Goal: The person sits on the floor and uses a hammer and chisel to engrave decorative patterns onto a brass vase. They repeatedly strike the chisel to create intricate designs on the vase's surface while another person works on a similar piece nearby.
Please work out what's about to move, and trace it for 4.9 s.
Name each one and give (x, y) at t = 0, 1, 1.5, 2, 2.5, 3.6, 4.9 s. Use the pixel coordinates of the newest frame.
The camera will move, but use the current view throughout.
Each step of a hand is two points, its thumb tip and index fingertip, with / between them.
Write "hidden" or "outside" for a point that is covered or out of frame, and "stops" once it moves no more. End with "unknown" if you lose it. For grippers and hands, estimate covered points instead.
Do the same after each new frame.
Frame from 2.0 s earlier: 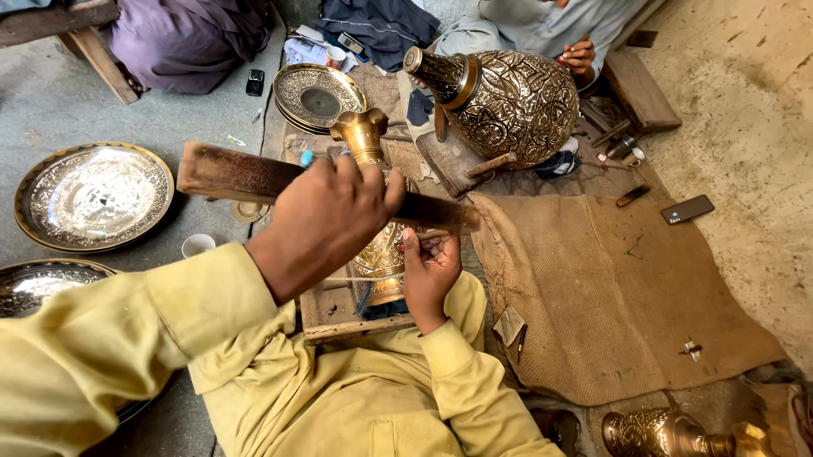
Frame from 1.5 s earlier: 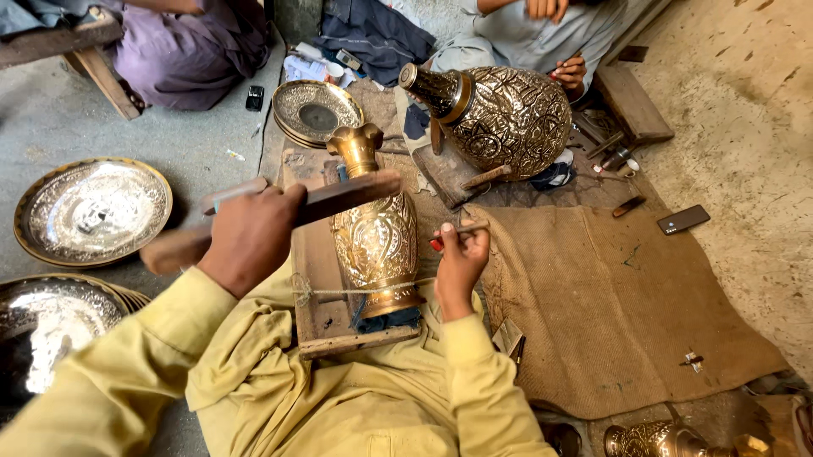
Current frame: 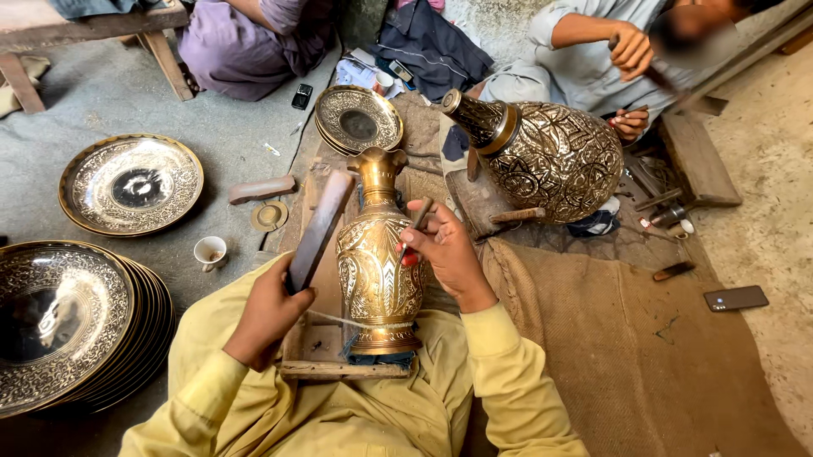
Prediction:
flat wooden mallet stick: (305, 260) (270, 254) (270, 244) (265, 164) (282, 145) (301, 147) (343, 135)
small metal chisel with red band: (415, 225) (402, 202) (398, 204) (393, 200) (394, 195) (392, 197) (398, 196)
left hand: (314, 291)/(307, 259) (263, 261)/(289, 227) (263, 263)/(285, 218) (269, 181)/(287, 147) (277, 159)/(300, 133) (296, 158)/(322, 140) (337, 150)/(344, 125)
right hand: (406, 233)/(409, 207) (390, 211)/(398, 178) (387, 213)/(395, 180) (380, 212)/(389, 177) (377, 207)/(383, 178) (377, 205)/(386, 183) (383, 204)/(393, 183)

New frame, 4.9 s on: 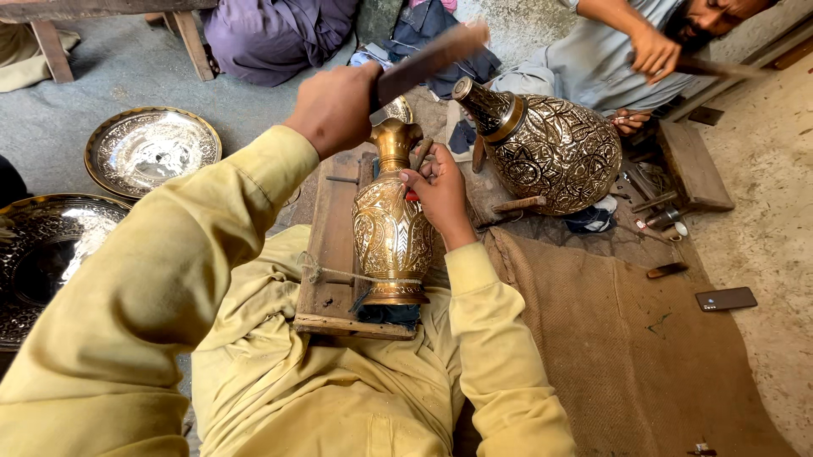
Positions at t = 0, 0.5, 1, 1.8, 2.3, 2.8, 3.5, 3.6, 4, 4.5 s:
flat wooden mallet stick: (372, 96) (374, 97) (374, 80) (334, 115) (346, 115) (349, 115) (379, 92) stops
left hand: (366, 111)/(373, 87) (375, 110)/(382, 88) (361, 104)/(375, 57) (342, 118)/(351, 116) (360, 118)/(373, 116) (363, 116)/(374, 117) (369, 115)/(370, 79) (369, 116)/(379, 71) (370, 111)/(381, 76) (373, 114)/(379, 84)

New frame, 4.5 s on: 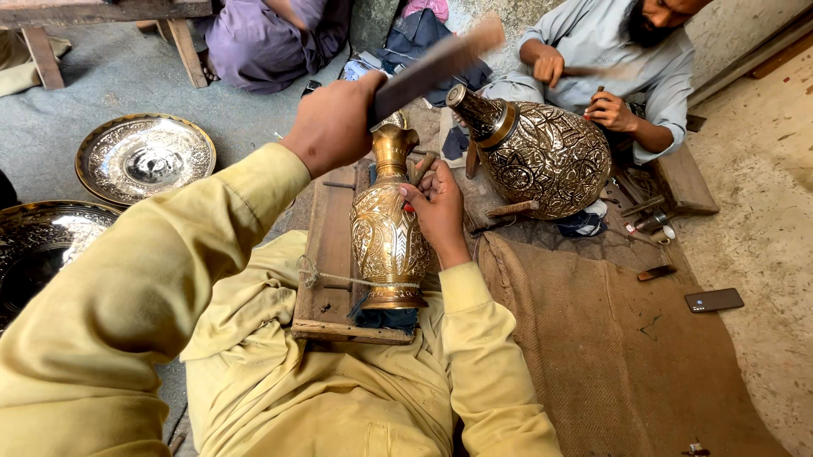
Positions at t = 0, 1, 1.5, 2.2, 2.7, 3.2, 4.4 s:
flat wooden mallet stick: (379, 102) (364, 117) (357, 123) (352, 138) (372, 126) (393, 119) (355, 145)
small metal chisel with red band: (419, 176) (416, 182) (417, 184) (416, 188) (419, 188) (420, 191) (418, 197)
left hand: (372, 123)/(377, 94) (366, 128)/(379, 115) (374, 127)/(378, 123) (372, 137)/(376, 138) (379, 132)/(388, 114) (379, 132)/(395, 110) (375, 148)/(373, 146)
right hand: (401, 187)/(415, 168) (400, 191)/(414, 175) (398, 191)/(412, 174) (398, 193)/(414, 178) (400, 194)/(415, 179) (400, 196)/(417, 186) (399, 199)/(414, 187)

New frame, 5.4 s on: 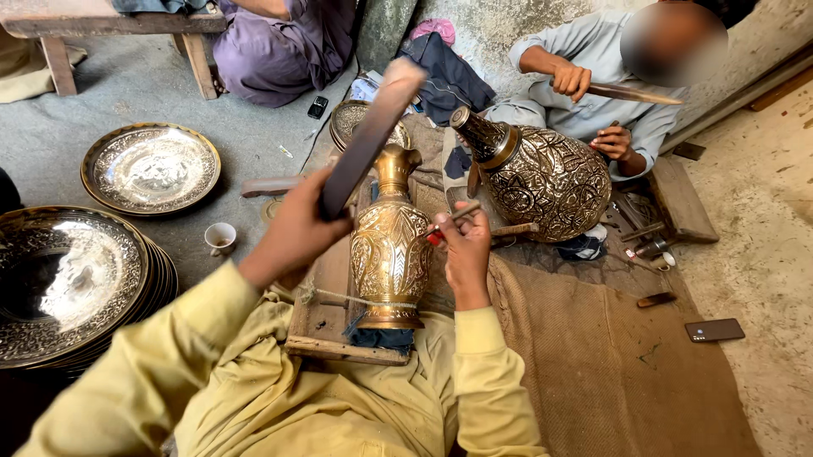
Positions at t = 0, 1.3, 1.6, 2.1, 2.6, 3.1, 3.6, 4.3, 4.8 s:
flat wooden mallet stick: (340, 184) (335, 136) (314, 164) (303, 165) (315, 173) (334, 157) (331, 165) (344, 150) (341, 148)
small metal chisel with red band: (452, 218) (414, 195) stops
left hand: (354, 225)/(349, 176) (327, 165)/(347, 131) (326, 168)/(341, 135) (322, 166)/(343, 137) (334, 166)/(353, 140) (338, 161)/(356, 128) (338, 166)/(354, 133) (340, 174)/(354, 144) (335, 175)/(353, 142)
right hand: (440, 213)/(455, 202) (401, 210)/(404, 187) (400, 209)/(404, 185) (401, 209)/(405, 187) (401, 212)/(404, 189) stops

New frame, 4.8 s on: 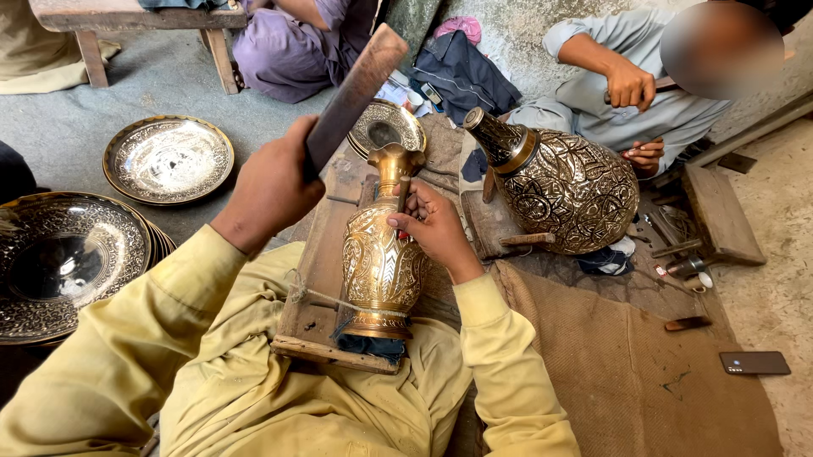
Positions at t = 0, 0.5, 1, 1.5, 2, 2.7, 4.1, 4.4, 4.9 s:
flat wooden mallet stick: (319, 146) (318, 146) (322, 145) (324, 161) (316, 180) (299, 239) (269, 223) (266, 212) (293, 141)
small metal chisel with red band: (403, 204) (402, 206) (403, 207) (405, 212) (403, 213) (494, 245) (412, 183) (404, 183) (405, 183)
left hand: (312, 174)/(332, 140) (309, 175)/(325, 145) (314, 172)/(330, 135) (317, 175)/(338, 142) (314, 190)/(332, 159) (315, 267)/(305, 222) (280, 232)/(294, 206) (272, 210)/(299, 196) (293, 169)/(312, 131)
right hand: (390, 219)/(394, 196) (389, 222)/(392, 196) (390, 223)/(393, 196) (392, 225)/(394, 200) (392, 227)/(391, 201) (481, 243)/(493, 234) (401, 196)/(401, 168) (397, 200)/(394, 172) (396, 200)/(394, 176)

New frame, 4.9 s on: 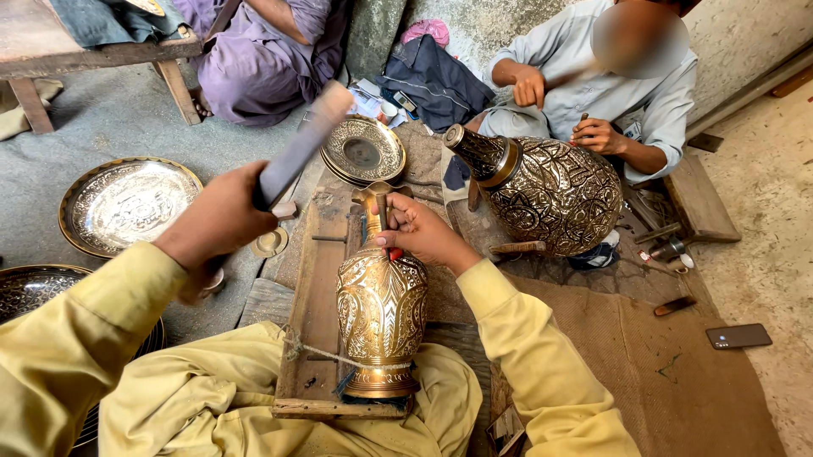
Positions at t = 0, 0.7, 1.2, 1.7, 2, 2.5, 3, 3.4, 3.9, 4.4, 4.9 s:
flat wooden mallet stick: (263, 194) (262, 192) (265, 189) (250, 211) (253, 209) (267, 199) (275, 199) (261, 217) (269, 187) (276, 179) (278, 177)
left hand: (266, 223)/(281, 181) (271, 224)/(281, 187) (273, 218)/(276, 185) (278, 217)/(278, 185) (271, 214)/(288, 183) (273, 207)/(290, 179) (282, 215)/(291, 175) (271, 222)/(286, 185) (276, 211)/(283, 173) stops

